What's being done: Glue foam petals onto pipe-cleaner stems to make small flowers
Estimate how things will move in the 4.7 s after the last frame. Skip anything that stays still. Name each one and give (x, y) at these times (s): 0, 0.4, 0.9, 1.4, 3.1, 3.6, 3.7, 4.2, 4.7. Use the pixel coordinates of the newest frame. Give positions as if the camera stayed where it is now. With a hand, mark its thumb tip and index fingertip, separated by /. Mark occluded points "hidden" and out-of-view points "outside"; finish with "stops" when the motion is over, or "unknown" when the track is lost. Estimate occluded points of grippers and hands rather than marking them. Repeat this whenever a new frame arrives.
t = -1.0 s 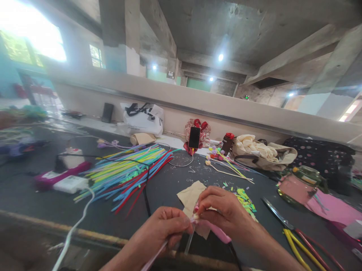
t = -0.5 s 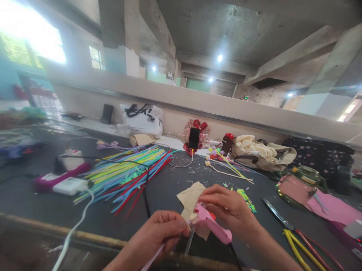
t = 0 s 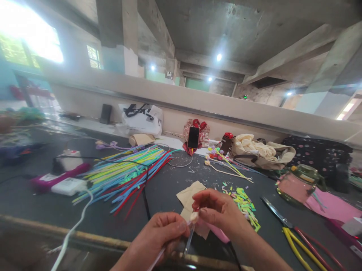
pale pink pipe-cleaner stem with cream flower bud: (193, 218) (195, 220) (195, 219) (190, 214) hidden hidden hidden (188, 205) (185, 200)
left hand: (188, 221)/(186, 238) (195, 224)/(190, 245) (194, 227)/(192, 245) (190, 220)/(188, 235) unknown
right hand: (198, 213)/(193, 203) (194, 230)/(189, 205) (195, 228)/(189, 208) (212, 207)/(205, 195) (243, 185)/(242, 181) (233, 190)/(230, 188) (228, 195)/(226, 194) (241, 196)/(238, 192) (253, 205)/(245, 202)

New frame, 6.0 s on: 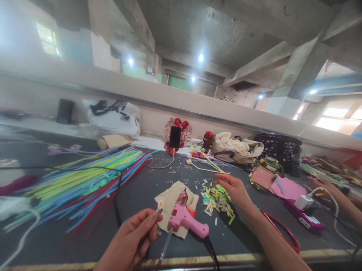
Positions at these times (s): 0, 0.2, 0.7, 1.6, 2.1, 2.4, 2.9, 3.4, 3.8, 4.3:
pale pink pipe-cleaner stem with cream flower bud: (160, 206) (160, 205) (157, 204) (155, 203) (154, 206) (154, 204) (161, 194) (161, 194) (160, 191) (147, 195)
pink hot glue gun: (184, 217) (184, 217) (184, 217) (184, 217) (185, 217) (185, 217) (185, 216) (197, 209) (218, 193) (195, 218)
left hand: (162, 211)/(160, 224) (160, 212)/(159, 224) (157, 210)/(159, 220) (157, 212)/(158, 224) (156, 215)/(154, 231) (159, 214)/(157, 231) (166, 197)/(165, 204) (165, 199)/(164, 205) (164, 196)/(163, 203) (151, 201)/(150, 214)
right hand: (218, 182)/(213, 178) (219, 212)/(215, 214) (220, 213)/(220, 218) (169, 218)/(162, 220) (159, 219)/(159, 226) (162, 216)/(160, 222) (187, 230)/(187, 216) (199, 215)/(197, 216) (219, 197)/(207, 198) (174, 212)/(161, 203)

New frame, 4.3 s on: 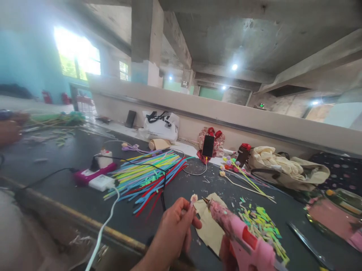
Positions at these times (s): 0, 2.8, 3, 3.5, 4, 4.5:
pale pink pipe-cleaner stem with cream flower bud: (193, 199) (189, 197) (194, 200) (211, 216) (211, 221) (213, 228)
pink hot glue gun: (243, 239) hidden (225, 236) (225, 242) stops
left hand: (197, 206)/(195, 218) (192, 204)/(189, 215) (197, 209)/(194, 223) (215, 224)/(213, 239) (216, 230)/(213, 244) (215, 230)/(211, 249)

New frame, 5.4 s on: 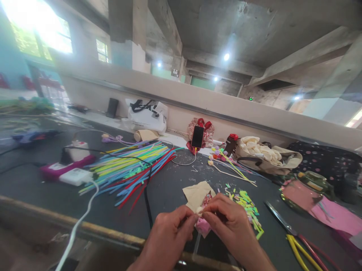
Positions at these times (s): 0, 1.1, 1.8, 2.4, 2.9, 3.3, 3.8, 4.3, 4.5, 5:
pale pink pipe-cleaner stem with cream flower bud: (198, 213) (196, 213) (196, 214) (193, 208) (191, 210) (192, 205) (184, 206) (186, 210) stops
small cream foam petal: (199, 214) (198, 212) (197, 212) (195, 208) (193, 208) (193, 204) (186, 204) (188, 209) stops
left hand: (196, 216)/(196, 231) (195, 212)/(193, 230) (196, 214)/(193, 233) (190, 210)/(193, 226) (190, 215)/(190, 223) (190, 211)/(184, 220) (179, 212)/(180, 224) (183, 217)/(180, 230) (184, 215)/(180, 229) (180, 216)/(180, 227)
right hand: (206, 214)/(203, 219) (211, 202)/(208, 215) (197, 217)/(197, 222) (197, 215)/(192, 199) (190, 214)/(187, 210) (190, 218)/(185, 203) (195, 200)/(196, 203) (188, 216)/(184, 209) (189, 215)/(184, 211) (186, 222)/(182, 202)

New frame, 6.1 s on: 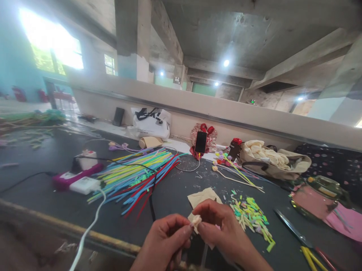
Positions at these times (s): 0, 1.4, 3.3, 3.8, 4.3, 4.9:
left hand: (196, 223)/(192, 234) (192, 230)/(191, 243) (189, 229)/(187, 245) (192, 232)/(191, 247) (193, 230)/(188, 238) (190, 227)/(188, 239)
right hand: (197, 227)/(193, 220) (197, 240)/(192, 221) (204, 235)/(193, 213) (197, 236)/(189, 227) (194, 237)/(190, 226) (194, 232)/(190, 217)

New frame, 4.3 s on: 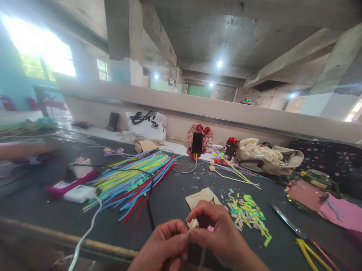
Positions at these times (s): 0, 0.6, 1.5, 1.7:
pale pink pipe-cleaner stem with cream flower bud: (193, 225) (190, 221) (191, 206) (193, 199)
small cream foam petal: (194, 224) (192, 220) (193, 205) (194, 197)
left hand: (189, 230)/(185, 239) (187, 228)/(185, 240) (192, 212)/(191, 223) (197, 202)/(196, 207)
right hand: (191, 237)/(187, 227) (191, 232)/(186, 218) (225, 240)/(220, 224) (223, 242)/(216, 222)

